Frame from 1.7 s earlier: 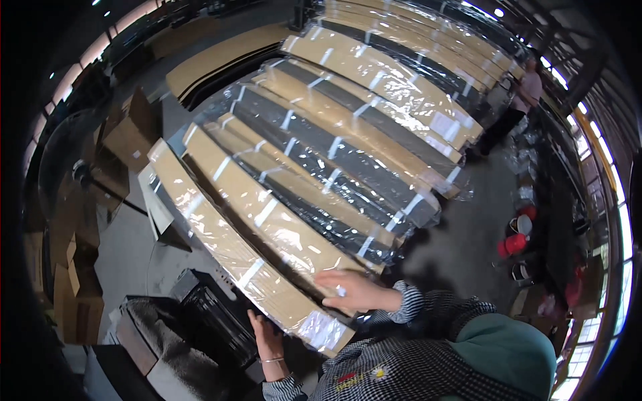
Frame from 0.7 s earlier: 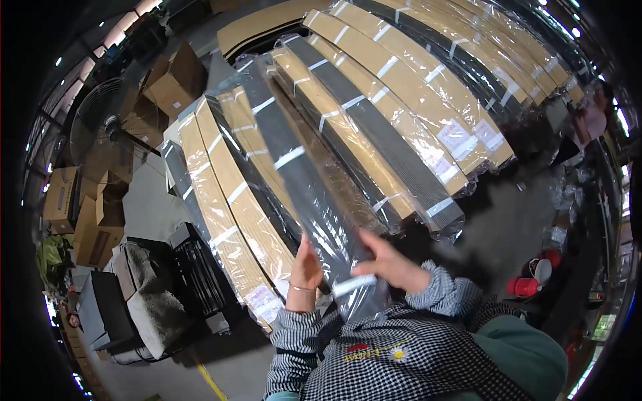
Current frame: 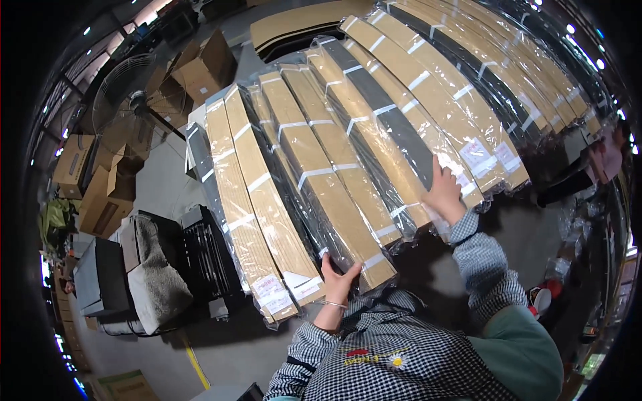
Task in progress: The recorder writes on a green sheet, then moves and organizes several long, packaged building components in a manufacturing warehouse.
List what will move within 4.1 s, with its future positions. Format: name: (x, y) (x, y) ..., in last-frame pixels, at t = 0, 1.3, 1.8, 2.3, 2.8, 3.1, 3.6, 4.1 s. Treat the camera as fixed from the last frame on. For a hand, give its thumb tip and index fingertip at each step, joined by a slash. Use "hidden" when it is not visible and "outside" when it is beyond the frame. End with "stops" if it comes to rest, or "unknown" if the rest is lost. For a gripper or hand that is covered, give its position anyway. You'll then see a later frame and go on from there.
long wrapped tan and dark bundle: (316, 180) (338, 174) stops
long wrapped bundle with red-print label: (411, 115) (411, 115) (420, 112) (376, 132) (303, 161) (308, 183) (290, 185) (289, 192)
long wrapped tan bundle with label: hidden (401, 132) (401, 132) (397, 134) (394, 135) (395, 135) (377, 165) (377, 165)
long wrapped tan bundle with label: hidden hidden hidden hidden hidden hidden (417, 178) (429, 185)
left hand: (356, 263)/(329, 253) (412, 224)/(392, 221) (406, 162)/(410, 170) (379, 116)/(382, 120) (308, 212)/(299, 193) (305, 225)/(300, 209) (267, 239)/(280, 227) (297, 238)/(314, 229)
right hand: (431, 191)/(439, 155) (434, 225)/(436, 215) (479, 167)/(477, 157) (483, 208)/(483, 206) (457, 204)/(456, 203) (448, 206)/(456, 198) (448, 223)/(448, 222) (453, 233)/(454, 228)

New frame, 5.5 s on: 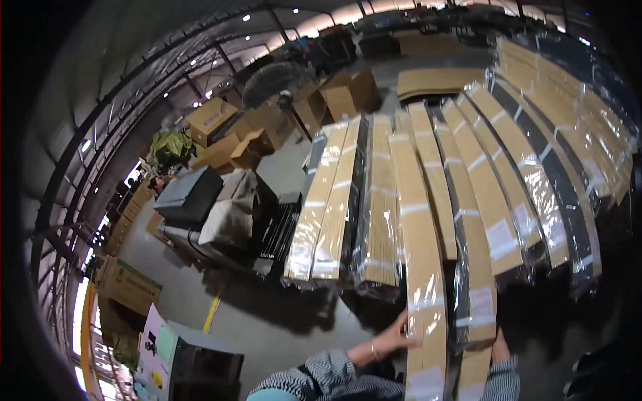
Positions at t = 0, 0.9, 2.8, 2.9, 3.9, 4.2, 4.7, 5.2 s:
long wrapped tan bundle with label: (423, 266) (450, 335) (294, 254) (294, 250) (260, 248) (255, 236) (253, 225) hidden
long wrapped tan bundle with label: (475, 371) (451, 397) (276, 221) (280, 217) (257, 228) (256, 218) (262, 207) hidden
left hand: (421, 338)/(420, 313) outside (256, 249)/(281, 239) (253, 246)/(276, 235) (257, 237)/(268, 232) (250, 251)/(258, 243) (264, 260)/(269, 261) (317, 219)/(326, 222)
right hand: outside outside (299, 243)/(305, 223) (295, 236)/(300, 218) (254, 227)/(252, 212) (248, 212)/(247, 199) (264, 231)/(272, 224) (280, 257)/(289, 247)

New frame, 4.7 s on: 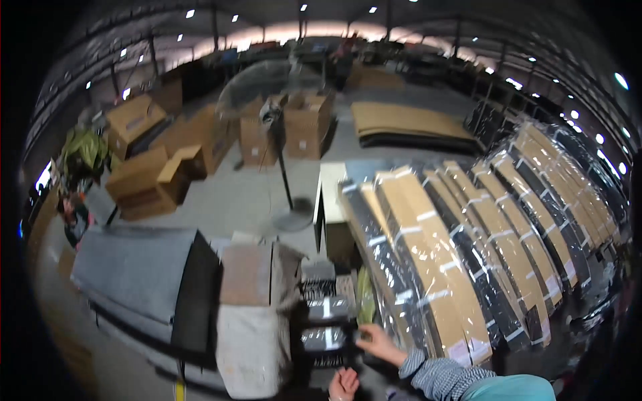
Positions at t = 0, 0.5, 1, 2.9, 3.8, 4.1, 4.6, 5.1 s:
long wrapped bundle with white straps: (518, 247) (518, 247) (518, 247) (516, 251) (499, 262) stops
long wrapped tan bundle: hidden hidden hidden hidden (519, 341) (514, 360) (520, 368) (527, 398)
long wrapped tan bundle with label: hidden hidden hidden (502, 277) (540, 336) (526, 357) (535, 356) (542, 386)
left hand: (336, 371)/(342, 369) (406, 305)/(397, 301) (427, 301)/(430, 293) (554, 277)/(554, 273) (530, 363)/(522, 358) (511, 353)/(506, 351) (518, 347)/(510, 345) outside
right hand: (357, 344)/(360, 330) (467, 367)/(476, 353) (536, 363)/(543, 358) (503, 317)/(503, 308) (550, 345)/(547, 339) (544, 378)/(538, 375) (540, 346)/(533, 343) unknown

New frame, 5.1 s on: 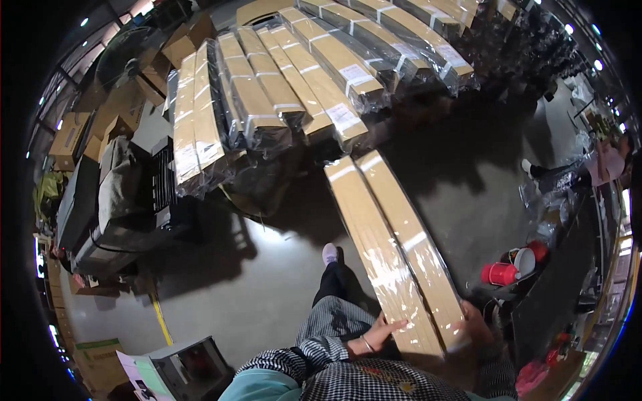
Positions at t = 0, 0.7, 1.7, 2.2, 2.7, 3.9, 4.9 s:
long wrapped tan bundle: (383, 261) (209, 204) (168, 193) (158, 195) (159, 208) hidden hidden
long wrapped tan bundle with label: (416, 246) (246, 196) (155, 175) (153, 176) (142, 168) hidden hidden
left hand: (404, 321)/(404, 309) (262, 288)/(285, 277) (164, 204)/(172, 188) (158, 209)/(165, 196) (144, 217)/(150, 205) (188, 163)/(196, 168) (245, 131)/(261, 131)
right hand: (452, 328)/(451, 305) (326, 329)/(333, 283) (166, 165)/(166, 151) (158, 177)/(152, 163) (135, 188)/(127, 175) (230, 208)/(239, 201) (325, 137)/(326, 136)

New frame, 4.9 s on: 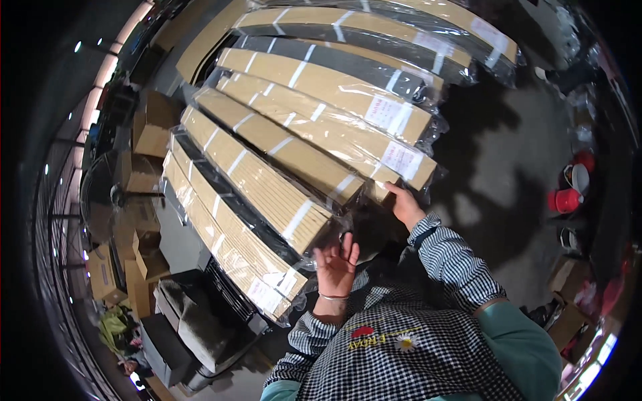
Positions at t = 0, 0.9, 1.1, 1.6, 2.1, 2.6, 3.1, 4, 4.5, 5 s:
long wrapped tan bundle: (373, 188) (372, 174) (413, 184) (385, 180) (416, 193) (528, 239) (571, 263) (283, 355) (237, 326) (225, 304)
long wrapped tan bundle: hidden (348, 225) (411, 234) (434, 256) (464, 260) (496, 271) (532, 291) (270, 356) (249, 336) (233, 316)
long wrapped bundle with white straps: (276, 145) (276, 145) (308, 158) (315, 171) (338, 183) (399, 269) (399, 269) hidden hidden hidden
left hand: (314, 250)/(329, 237) (333, 227)/(338, 231) (429, 255)/(429, 257) (414, 252)/(402, 246) (398, 233)/(404, 225) (531, 315)/(525, 295) (555, 349)/(557, 322) (351, 389)/(376, 369) (287, 347)/(291, 336) (286, 320)/(284, 318)
right hand: (386, 184)/(383, 180) (485, 213)/(474, 200) (522, 230)/(509, 235) (439, 213)/(428, 210) (442, 204)/(433, 194) (580, 300)/(582, 266) (583, 329)/(591, 305) (417, 358)/(397, 352) (293, 334)/(264, 317) (250, 319)/(226, 296)

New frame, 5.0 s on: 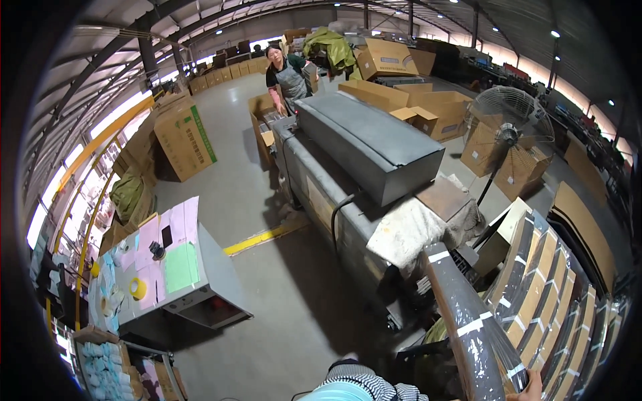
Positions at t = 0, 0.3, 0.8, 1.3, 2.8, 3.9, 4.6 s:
long wrapped tan bundle: (489, 334) (485, 317) (465, 297) (449, 275) hidden hidden hidden
long wrapped tan bundle: (471, 336) (460, 329) (447, 324) (430, 314) hidden hidden hidden
left hand: (465, 399)/outside (455, 368)/(464, 370) (436, 338)/(442, 336) (405, 293)/(417, 290) (345, 330)/(344, 331) (270, 323)/(277, 322) (235, 297)/(239, 297)
right hand: (511, 394)/(527, 369) (504, 387)/(522, 366) (478, 334)/(494, 311) (448, 293)/(465, 267) (441, 278)/(441, 278) (320, 299)/(324, 296) (254, 266)/(262, 262)

